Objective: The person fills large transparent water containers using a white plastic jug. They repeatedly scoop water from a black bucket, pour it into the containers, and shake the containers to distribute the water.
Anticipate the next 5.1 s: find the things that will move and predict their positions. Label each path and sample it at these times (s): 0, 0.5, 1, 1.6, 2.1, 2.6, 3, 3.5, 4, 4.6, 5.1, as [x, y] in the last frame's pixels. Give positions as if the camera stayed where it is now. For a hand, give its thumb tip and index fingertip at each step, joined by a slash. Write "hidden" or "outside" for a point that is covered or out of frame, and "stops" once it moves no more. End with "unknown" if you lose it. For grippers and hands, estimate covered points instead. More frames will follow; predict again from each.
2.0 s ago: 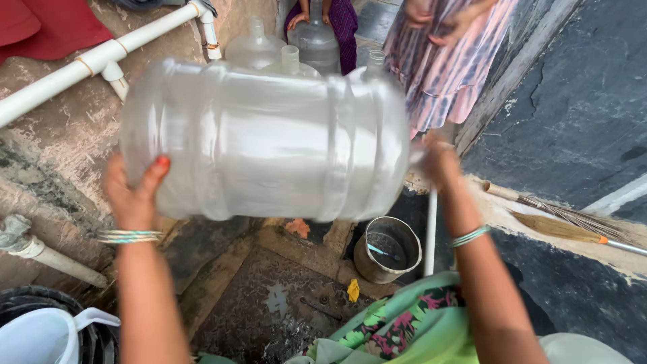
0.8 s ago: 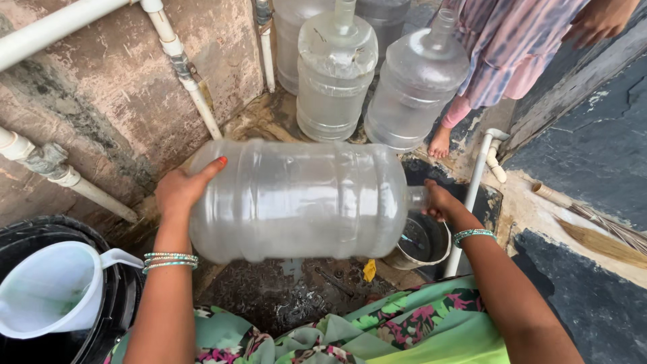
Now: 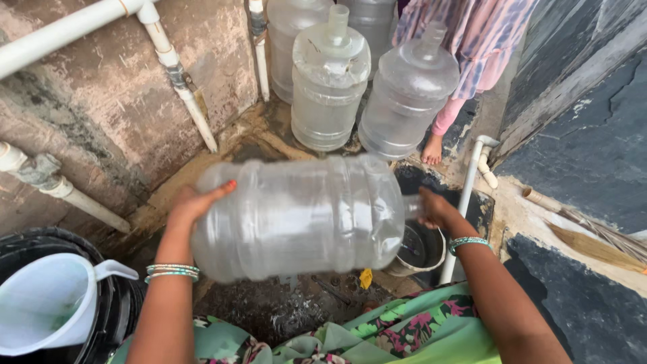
large transparent water container: [301, 217] [271, 110] [284, 213] [281, 181] [271, 112] [292, 217] [243, 107] [290, 222] [269, 126] [273, 173] [279, 186]
left hand: [235, 176]/[204, 185] [81, 147]/[105, 126] [203, 170]/[168, 182] [192, 158]/[153, 162] [74, 155]/[98, 156] [213, 172]/[169, 183] [5, 178]/[55, 174] [215, 174]/[182, 189] [122, 181]/[95, 137] [155, 172]/[136, 172] [183, 166]/[149, 173]
right hand: [420, 179]/[408, 199] [464, 144]/[449, 141] [417, 178]/[406, 199] [425, 164]/[408, 174] [478, 142]/[463, 138] [421, 178]/[414, 201] [463, 140]/[445, 134] [414, 178]/[403, 205] [468, 143]/[449, 141] [438, 157]/[418, 170] [424, 169]/[407, 187]

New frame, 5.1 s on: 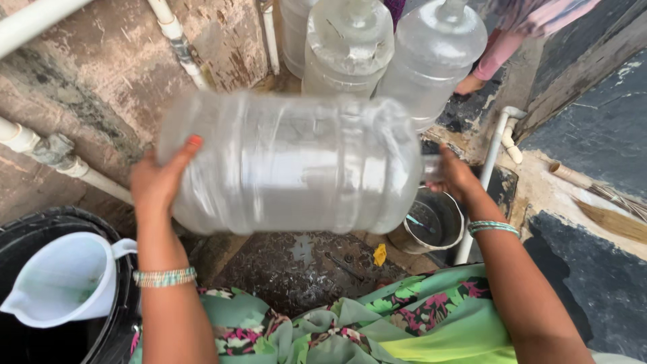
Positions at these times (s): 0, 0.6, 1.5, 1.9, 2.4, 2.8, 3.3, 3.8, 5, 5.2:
large transparent water container: [291, 164] [276, 91] [273, 67] [336, 96] [414, 71] [434, 67] [462, 90] [505, 78] [397, 106] [414, 105]
left hand: [194, 144]/[163, 151] [100, 159]/[86, 126] [185, 106]/[66, 33] [353, 100]/outside [444, 154]/outside [431, 130]/outside [472, 200]/outside [336, 212]/[318, 163] [426, 203]/[399, 179] [422, 193]/[396, 168]
right hand: [443, 143]/[423, 163] [500, 112]/[477, 103] [438, 123]/[418, 114] [350, 184]/[329, 175] [338, 173]/[315, 164] [353, 164]/[331, 154] [359, 182]/[337, 170] [384, 180]/[362, 167] [441, 199]/[425, 180] [437, 178]/[420, 160]

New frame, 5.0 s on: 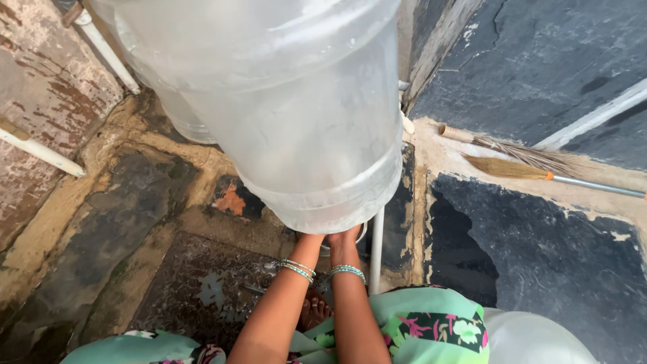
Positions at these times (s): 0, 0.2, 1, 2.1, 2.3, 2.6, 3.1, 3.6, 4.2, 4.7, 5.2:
large transparent water container: [288, 101] [304, 97] [368, 77] [329, 67] [303, 70] [284, 71] [249, 92] [84, 241] [253, 197] stops
left hand: [344, 191]/[314, 173] [337, 182]/[308, 163] [327, 194]/[305, 176] [315, 185]/[297, 171] [311, 188]/[295, 175] [315, 179]/[298, 168] [311, 181]/[295, 170] [271, 168]/[291, 146] [182, 201]/[160, 199] [31, 337]/outside outside
right hand: [354, 185]/[337, 170] [345, 166]/[325, 151] [339, 180]/[319, 168] [314, 170]/[298, 164] [306, 171]/[291, 167] [294, 161]/[281, 158] [330, 170]/[315, 155] [284, 140]/[290, 125] [224, 142]/[242, 113] [233, 146]/[250, 121] [237, 146]/[253, 120]

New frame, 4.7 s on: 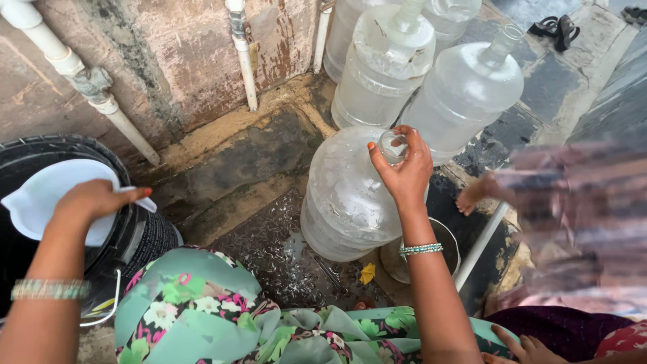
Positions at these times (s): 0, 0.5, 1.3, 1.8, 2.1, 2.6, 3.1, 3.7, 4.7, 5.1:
large transparent water container: [359, 194] [359, 193] [361, 196] [359, 194] [348, 190] [321, 195] [318, 193] [317, 194] [315, 194] [323, 185]
white plastic jug: [61, 200] [38, 203] [72, 244] [64, 227] [39, 171] [256, 159] [272, 165] [279, 154] [306, 134] [186, 103]
left hand: [153, 196]/[109, 201] [75, 212]/[29, 223] [122, 226]/[95, 232] [100, 230]/[69, 234] [99, 198]/[58, 191] [255, 173]/[209, 143] [293, 155]/[248, 116] [317, 133]/[279, 106] [355, 116]/[317, 87] [213, 41]/[170, 38]
right hand: [371, 146]/[395, 134] [373, 148]/[398, 135] [377, 156]/[408, 142] [367, 147]/[399, 132] [358, 149]/[384, 122] [313, 160]/[350, 125] [309, 158]/[341, 127] [308, 156]/[344, 126] [311, 158]/[336, 133] [317, 151]/[348, 122]

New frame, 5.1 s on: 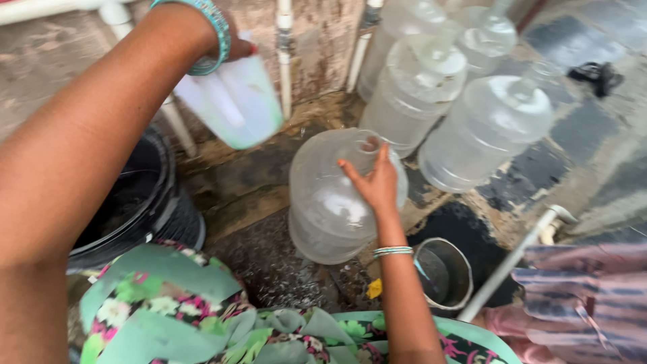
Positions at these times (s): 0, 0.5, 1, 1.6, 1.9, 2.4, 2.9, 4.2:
large transparent water container: [342, 196] [346, 194] [345, 195] [366, 161] [330, 147] [385, 135] [327, 173] [331, 161]
white plastic jug: [231, 97] [112, 157] [112, 175] stops
left hand: [259, 51]/[223, 46] [150, 115]/[137, 112] [261, 155]/[250, 157] [274, 184]/[300, 179] [272, 194]/[294, 186] [258, 131]/[257, 126] [263, 126]/[238, 121] [253, 108]/[242, 119]
right hand: [340, 162]/[373, 138] [351, 157]/[382, 138] [339, 144]/[360, 135] [410, 33]/[444, 16] [319, 52]/outside [646, 124]/outside [473, 205]/[457, 206] [468, 213]/[445, 221]

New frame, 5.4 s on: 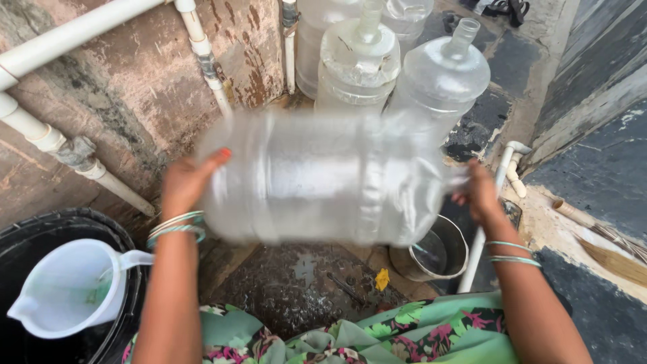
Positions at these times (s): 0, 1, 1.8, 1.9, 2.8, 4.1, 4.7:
large transparent water container: [321, 178] [306, 112] [301, 142] [292, 102] [292, 105] [305, 206] [317, 47]
left hand: [224, 159]/[212, 174] [133, 151]/[154, 122] [194, 148]/[179, 134] [136, 148]/[142, 116] [85, 124]/[101, 118] [240, 164]/[206, 179] outside
right hand: [474, 160]/[458, 169] [494, 138]/[477, 140] [488, 142]/[471, 142] [512, 138]/[494, 130] [517, 134]/[497, 139] [426, 189]/[417, 212] [405, 161]/[411, 142]

